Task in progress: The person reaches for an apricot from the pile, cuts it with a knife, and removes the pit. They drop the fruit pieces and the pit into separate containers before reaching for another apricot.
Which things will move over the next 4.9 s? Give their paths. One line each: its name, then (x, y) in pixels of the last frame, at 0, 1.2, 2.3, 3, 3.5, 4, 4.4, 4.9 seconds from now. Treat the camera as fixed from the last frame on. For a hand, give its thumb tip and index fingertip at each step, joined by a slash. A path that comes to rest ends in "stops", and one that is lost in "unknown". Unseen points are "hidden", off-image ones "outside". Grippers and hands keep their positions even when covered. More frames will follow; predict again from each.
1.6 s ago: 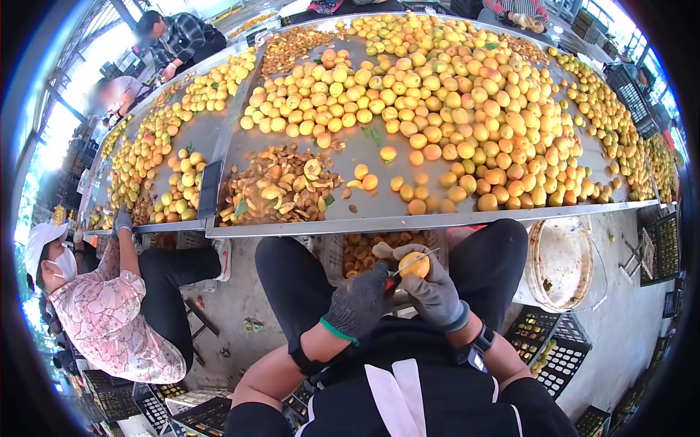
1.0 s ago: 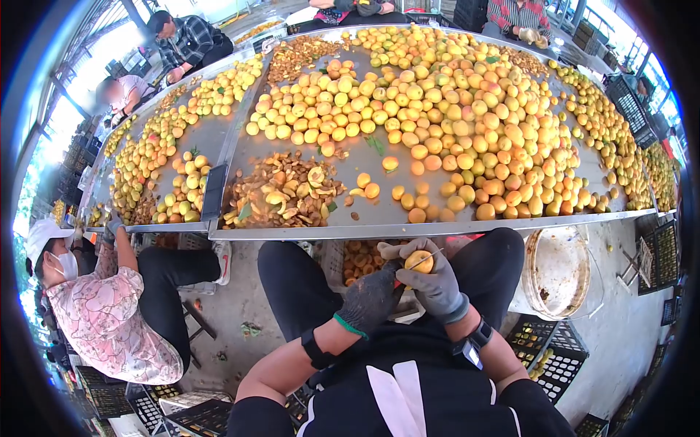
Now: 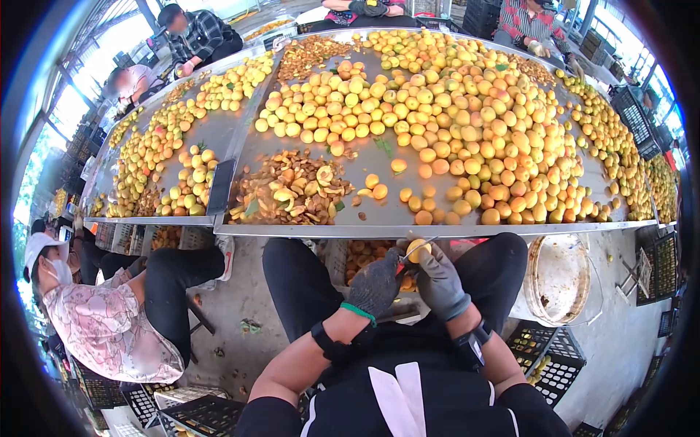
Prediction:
red-handled curved knife: (400, 263) (395, 268) (398, 273) (398, 269) (387, 270) (362, 258) (370, 258) (344, 263)
yellow-orange apricot: (418, 250) (409, 257) (415, 257) (409, 256) (411, 257) (420, 249) (407, 272) (397, 279)
left hand: (403, 269)/(393, 257) (385, 270)/(386, 259) (395, 276)/(393, 262) (399, 272)/(396, 259) (399, 286)/(398, 278) (382, 271)/(379, 268) (388, 270)/(385, 269) (362, 276)/(358, 266)
right hand: (424, 251)/(411, 238) (414, 254)/(401, 243) (415, 258)/(409, 244) (415, 266)/(408, 240) (418, 257)/(406, 250) (424, 252)/(421, 241) (400, 284)/(399, 271) (373, 312)/(367, 306)

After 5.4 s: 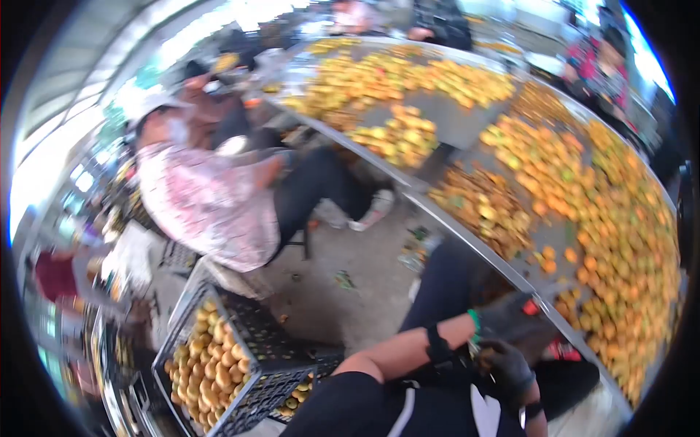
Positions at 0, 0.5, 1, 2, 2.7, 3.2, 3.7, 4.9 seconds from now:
red-handled curved knife: (533, 306) (533, 287) (527, 285) (538, 289) (534, 295) (531, 301) stops
yellow-orange apricot: (520, 343) (512, 344) (522, 344) (531, 342) (530, 348) (525, 353) (527, 352) (512, 358)
left hand: (542, 323)/(548, 312) (551, 297)/(550, 296) (549, 286)/(546, 297) (561, 290)/(556, 302) (556, 296)/(549, 307) (554, 300)/(543, 314) (555, 306)/(544, 319) (544, 313)/(539, 320)
right hand: (488, 355)/(480, 349) (517, 337)/(509, 330) (524, 342)/(521, 330) (526, 346)/(529, 332) (532, 348)/(534, 336) (525, 353)/(523, 343) (526, 350)/(522, 341) (516, 354)/(503, 348)

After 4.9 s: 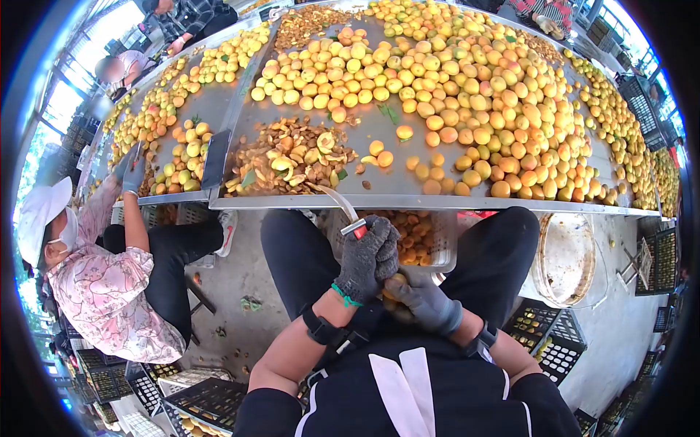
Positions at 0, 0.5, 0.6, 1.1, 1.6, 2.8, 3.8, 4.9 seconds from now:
red-handled curved knife: (357, 228) (361, 214) (362, 194) (314, 223) (299, 225) (305, 214) (301, 212) (320, 217)
yellow-orange apricot: (395, 285) (401, 272) (405, 252) (453, 243) hidden hidden hidden hidden
left hand: (386, 223)/(386, 233) (392, 207)/(395, 220) (385, 182)/(388, 197) (305, 196)/(319, 205) (299, 209)/(311, 215) (317, 210)/(325, 220) (320, 202)/(321, 222) (340, 215)/(336, 222)
right hand: (391, 282)/(380, 281) (396, 274)/(390, 270) (401, 250)/(394, 245) (453, 239)/(446, 238) (415, 240)/(418, 227) (396, 241)/(389, 235) (423, 77)/(426, 64) (437, 110)/(443, 97)

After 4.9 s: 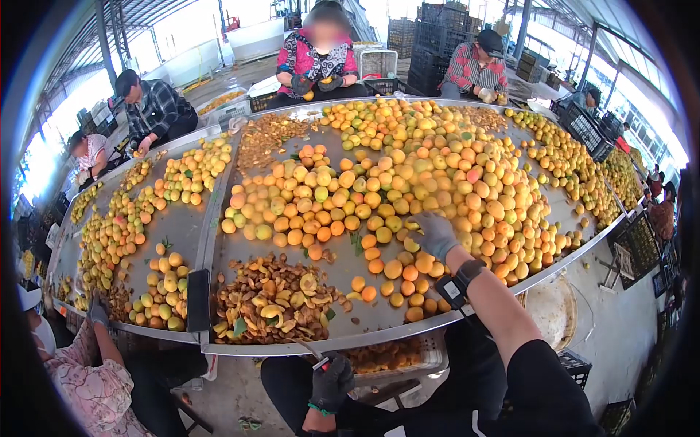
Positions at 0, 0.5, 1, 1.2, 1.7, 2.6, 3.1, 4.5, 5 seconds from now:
red-handled curved knife: (324, 364) (327, 361) (332, 361) (358, 361) (407, 399) (413, 396) (421, 399) (414, 405) (413, 385)
yellow apricot: hidden hidden (395, 228) (403, 331) (436, 374) (446, 378) (447, 373) (454, 386) (444, 364)
left hand: (342, 359)/(340, 366) (346, 356)/(345, 359) (353, 358)/(352, 362) (373, 361)/(367, 361) (405, 405)/(413, 394) (420, 406)/(411, 387) (434, 408)/(422, 385) (423, 407)/(414, 401) (427, 390)/(418, 382)
right hand: (411, 237)/(414, 221) (383, 215)/(383, 196) (393, 239)/(394, 221) (403, 336)/(394, 320) (422, 391)/(417, 380) (444, 386)/(433, 371) (444, 383)/(437, 366) (446, 404)/(443, 379) (451, 364)/(433, 346)

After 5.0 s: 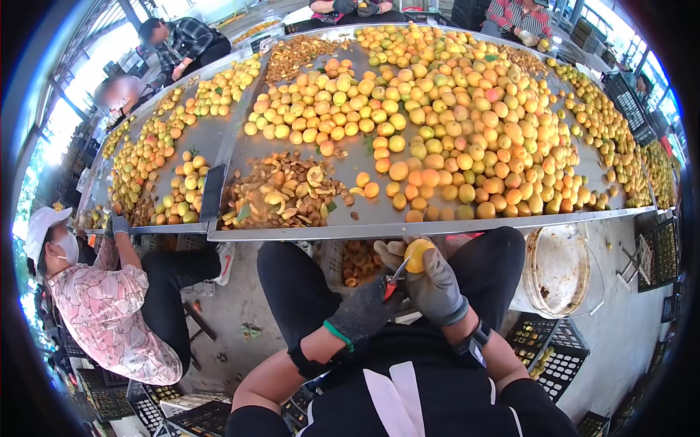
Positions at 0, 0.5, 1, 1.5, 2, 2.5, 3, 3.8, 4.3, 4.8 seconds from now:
red-handled curved knife: (392, 285) (395, 269) (392, 268) (392, 268) (393, 270) (389, 268) (392, 280) (382, 276) (390, 274) (387, 267)
yellow apricot: (419, 256) (421, 245) (413, 249) (408, 252) (408, 253) (404, 258) (410, 266) (402, 261) stops
left hand: (404, 294)/(398, 284) (410, 281)/(407, 270) (396, 275)/(387, 255) (391, 276)/(385, 256) (386, 275)/(385, 255) (382, 270)/(387, 255) (394, 283)/(394, 265) (376, 285)/(372, 276) (384, 279)/(392, 241) (382, 271)/(391, 236)
right hand: (426, 257)/(412, 234) (427, 246)/(411, 231) (430, 247)/(410, 233) (413, 252)/(398, 242) (412, 257)/(393, 247) (410, 255)/(399, 246) (407, 272)/(401, 251) (415, 251)/(395, 253) (412, 261)/(400, 251) (404, 272)/(402, 254)

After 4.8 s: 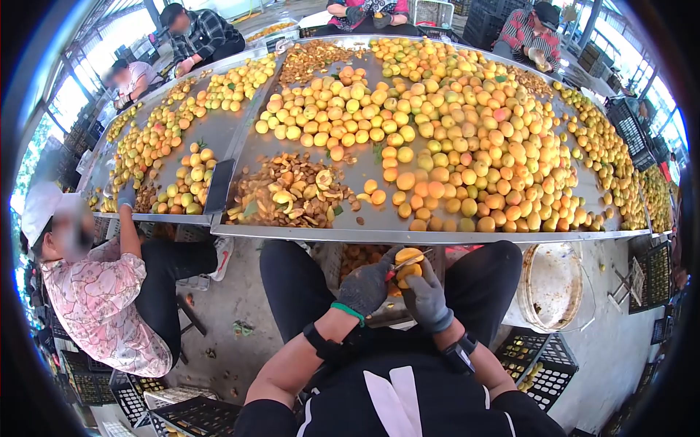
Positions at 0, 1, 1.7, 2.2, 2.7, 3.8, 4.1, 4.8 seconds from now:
red-handled curved knife: (392, 272) (362, 247) (344, 239) (356, 251) (359, 242) (343, 252) stops
yellow apricot: (409, 265) (405, 281) (385, 300) (391, 295) (401, 292) (399, 297) stops
left hand: (386, 276)/(397, 242) (387, 262)/(386, 261) (362, 227)/(364, 217) (369, 227)/(368, 224) (381, 230)/(378, 226) (366, 238)/(366, 245) stops
right hand: (409, 277)/(407, 260) (412, 267)/(397, 267) (389, 284)/(374, 288) (397, 284)/(381, 284) (396, 289)/(388, 283) (394, 305)/(389, 284) stops

